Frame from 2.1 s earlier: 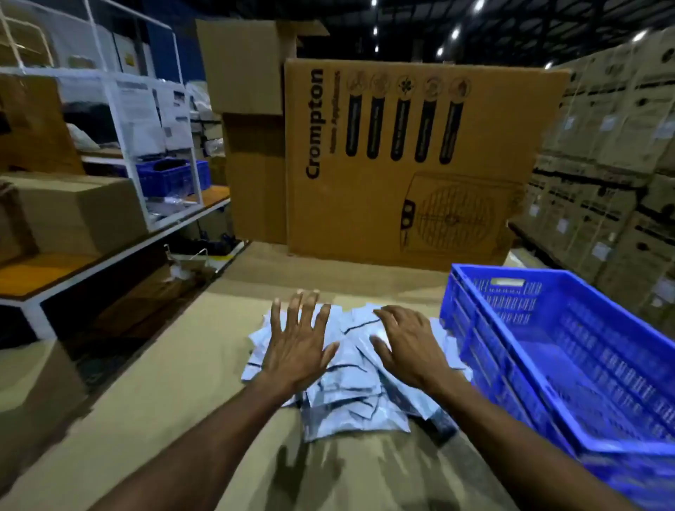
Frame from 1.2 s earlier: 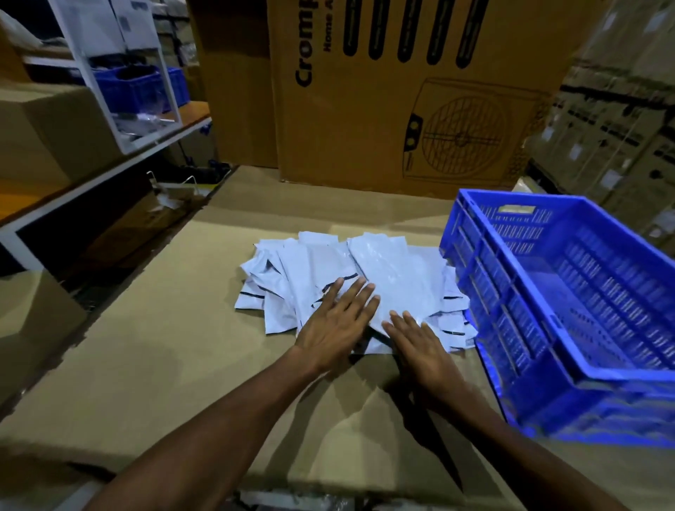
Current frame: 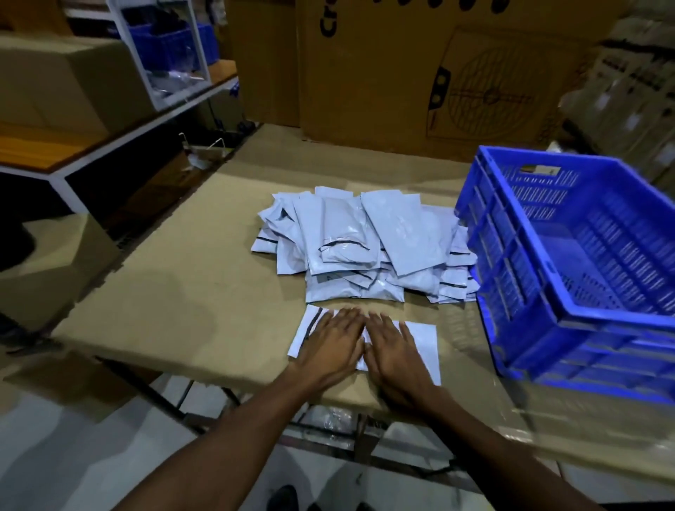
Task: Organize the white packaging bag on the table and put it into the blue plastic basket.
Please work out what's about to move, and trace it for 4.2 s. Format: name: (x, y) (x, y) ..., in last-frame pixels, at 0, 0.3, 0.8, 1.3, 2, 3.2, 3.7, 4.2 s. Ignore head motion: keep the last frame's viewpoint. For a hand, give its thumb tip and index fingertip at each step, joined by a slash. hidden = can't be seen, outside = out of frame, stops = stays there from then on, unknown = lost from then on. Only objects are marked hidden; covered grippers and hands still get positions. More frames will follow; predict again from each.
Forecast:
white packaging bag with black stripe: (365, 341) (365, 343) (368, 343) (363, 342) (360, 346) (376, 344) (373, 333) (376, 312)
left hand: (360, 338)/(359, 320) (360, 342)/(357, 317) (360, 343)/(357, 312) (333, 340)/(327, 307) (330, 328)/(320, 311) (348, 342)/(333, 311) (322, 348)/(338, 315) (317, 338)/(289, 292)
right hand: (368, 342)/(368, 328) (370, 348)/(370, 323) (388, 353)/(394, 321) (354, 342)/(358, 314) (389, 338)/(392, 327) (382, 365)/(379, 362) (390, 369)/(366, 362) (391, 339)/(373, 331)

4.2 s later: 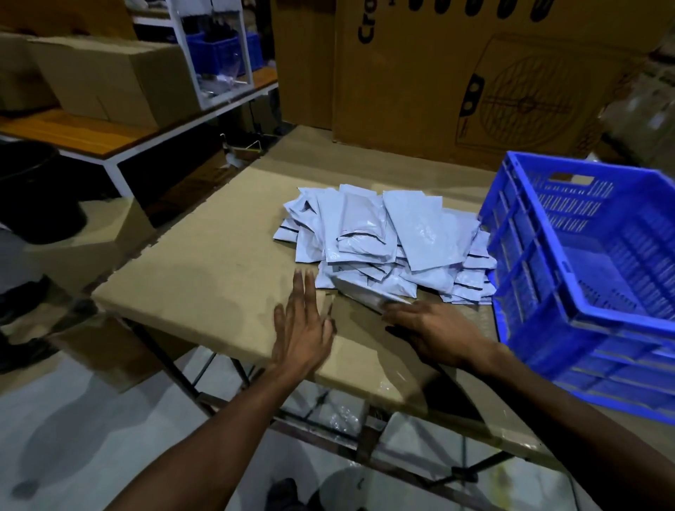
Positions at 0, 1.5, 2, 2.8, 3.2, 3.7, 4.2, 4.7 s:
white packaging bag with black stripe: (385, 300) (384, 345) (375, 342) (380, 325) (389, 317) (444, 242) (577, 173) (549, 239)
left hand: (327, 322)/(303, 273) (361, 335)/(358, 307) (356, 335)/(350, 305) (341, 340)/(341, 305) (331, 319)/(347, 297) (359, 314)/(341, 275) (408, 323)/(400, 282) (413, 320)/(404, 289)
right hand: (398, 328)/(380, 319) (407, 346)/(408, 316) (385, 349)/(387, 317) (384, 334)/(387, 334) (398, 349)/(382, 344) (456, 238)/(438, 224) (590, 165)/(575, 148) (546, 255)/(531, 240)

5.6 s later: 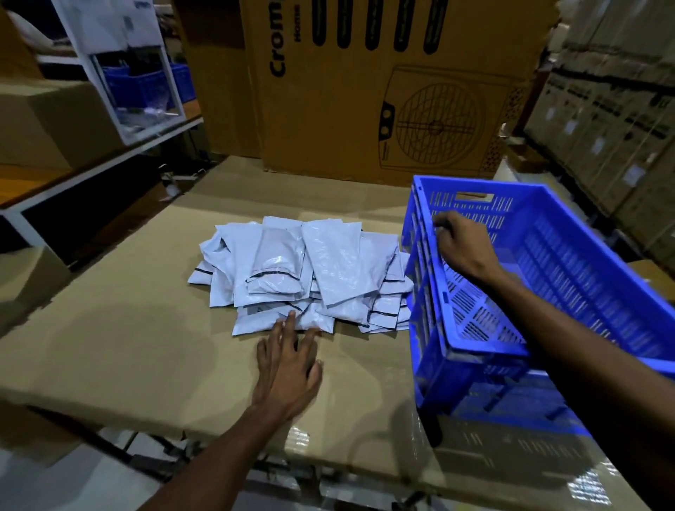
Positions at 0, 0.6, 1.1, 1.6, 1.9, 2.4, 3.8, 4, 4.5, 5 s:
white packaging bag with black stripe: (339, 261) (332, 259) (328, 273) (280, 357) (279, 373) (286, 378) (287, 376) (284, 379) (283, 375) (286, 358)
left hand: (317, 365)/(312, 333) (287, 361)/(274, 327) (285, 360)/(268, 319) (274, 378)/(289, 347) (281, 403)/(277, 368) (270, 383)/(273, 365) (241, 375)/(233, 336) (269, 381)/(276, 356) (252, 386)/(255, 352) (237, 393)/(248, 367)
right hand: (443, 229)/(436, 220) (318, 294)/(329, 273) (347, 320)/(342, 296) (336, 407)/(300, 377) (332, 408)/(300, 388) (280, 387)/(285, 372) (310, 376)/(321, 349) (275, 385)/(285, 352) (289, 414)/(293, 373) (296, 389)/(286, 375)

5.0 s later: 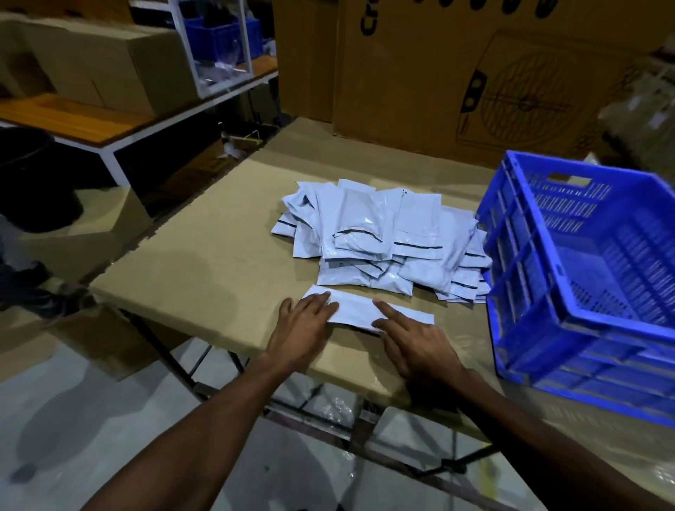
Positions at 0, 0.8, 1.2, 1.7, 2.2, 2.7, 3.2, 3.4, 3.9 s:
white packaging bag with black stripe: (367, 312) (488, 217) (616, 195) (549, 250) hidden hidden hidden hidden hidden
small crinkled white packaging bag: (361, 220) (361, 220) (361, 220) (361, 220) (361, 220) (361, 220) (360, 221) (360, 223) (366, 264)
left hand: (322, 336)/(331, 315) (383, 322)/(368, 273) (426, 326)/(419, 284) (428, 324)/(418, 289) (425, 325)/(414, 296) (399, 329)/(395, 310) (344, 319)/(338, 303) (344, 318)/(337, 304) (347, 318)/(332, 270)
right hand: (386, 338)/(376, 325) (504, 212)/(485, 190) (624, 191)/(608, 168) (542, 265)/(534, 245) (515, 255)/(527, 212) (520, 185)/(521, 175) (375, 267)/(369, 246) (384, 265)/(375, 242) (371, 308)/(371, 302)

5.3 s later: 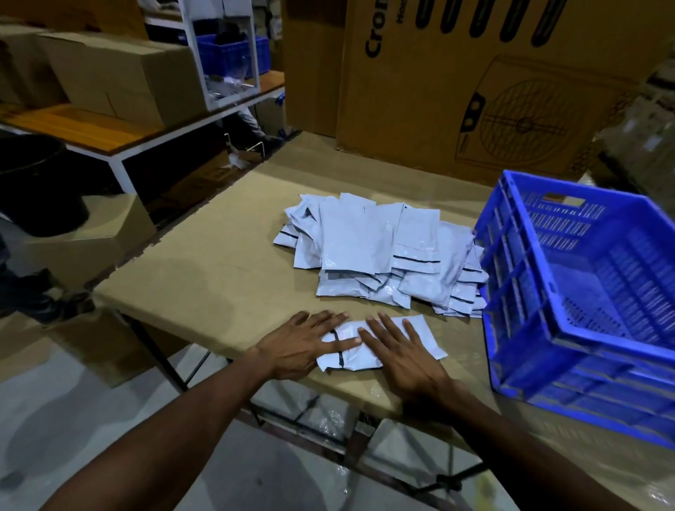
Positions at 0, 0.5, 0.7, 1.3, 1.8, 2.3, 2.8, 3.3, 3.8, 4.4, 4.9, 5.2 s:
left hand: (310, 350)/(358, 335) (300, 340)/(318, 310) (351, 339)/(354, 325) (372, 346)/(369, 319) (372, 346)/(371, 318) (360, 333)/(361, 314) (356, 338)/(354, 310) (356, 338)/(354, 311) (370, 330)/(372, 325) (350, 336)/(347, 310) stops
right hand: (390, 363)/(365, 332) (379, 366)/(364, 327) (376, 342)/(373, 316) (381, 353)/(381, 329) (380, 352)/(378, 327) (382, 353)/(380, 325) (379, 339)/(393, 324) (393, 353)/(400, 326) (386, 335)/(387, 314) (390, 349)/(397, 322) (391, 358)/(400, 322) (378, 373)/(380, 329)

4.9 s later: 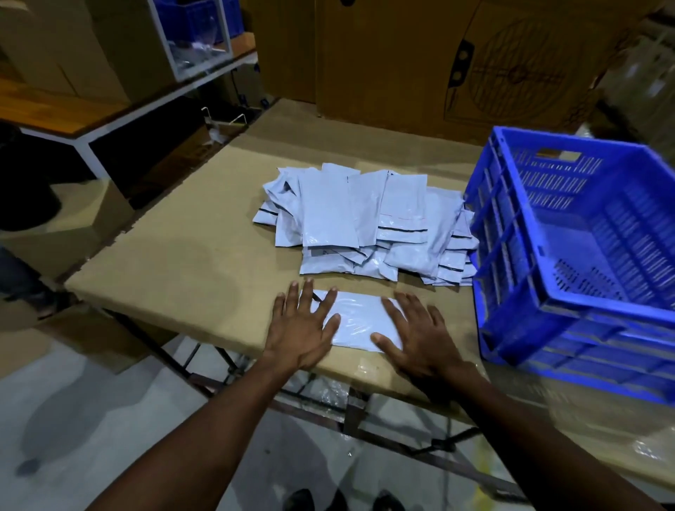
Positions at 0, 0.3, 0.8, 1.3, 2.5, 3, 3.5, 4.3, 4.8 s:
small crinkled white packaging bag: (361, 320) (361, 318) (364, 301) (359, 278) (531, 216) hidden hidden hidden hidden
flat white packaging bag: (328, 210) (328, 210) (328, 210) (328, 210) (328, 210) (328, 210) (328, 210) (327, 210) (338, 241)
left hand: (335, 314)/(331, 284) (336, 311)/(333, 282) (329, 324)/(333, 294) (326, 296)/(307, 259) (398, 309)/(387, 278) (395, 309)/(384, 283) (364, 308)/(356, 288) (336, 299)/(321, 280) (331, 293)/(322, 259)
right hand: (378, 333)/(387, 296) (364, 350)/(365, 304) (373, 313)/(371, 307) (389, 308)/(369, 295) (526, 248)/(519, 234) (501, 242)/(502, 229) (512, 164)/(508, 157) (359, 252)/(355, 238) (353, 287)/(354, 276)

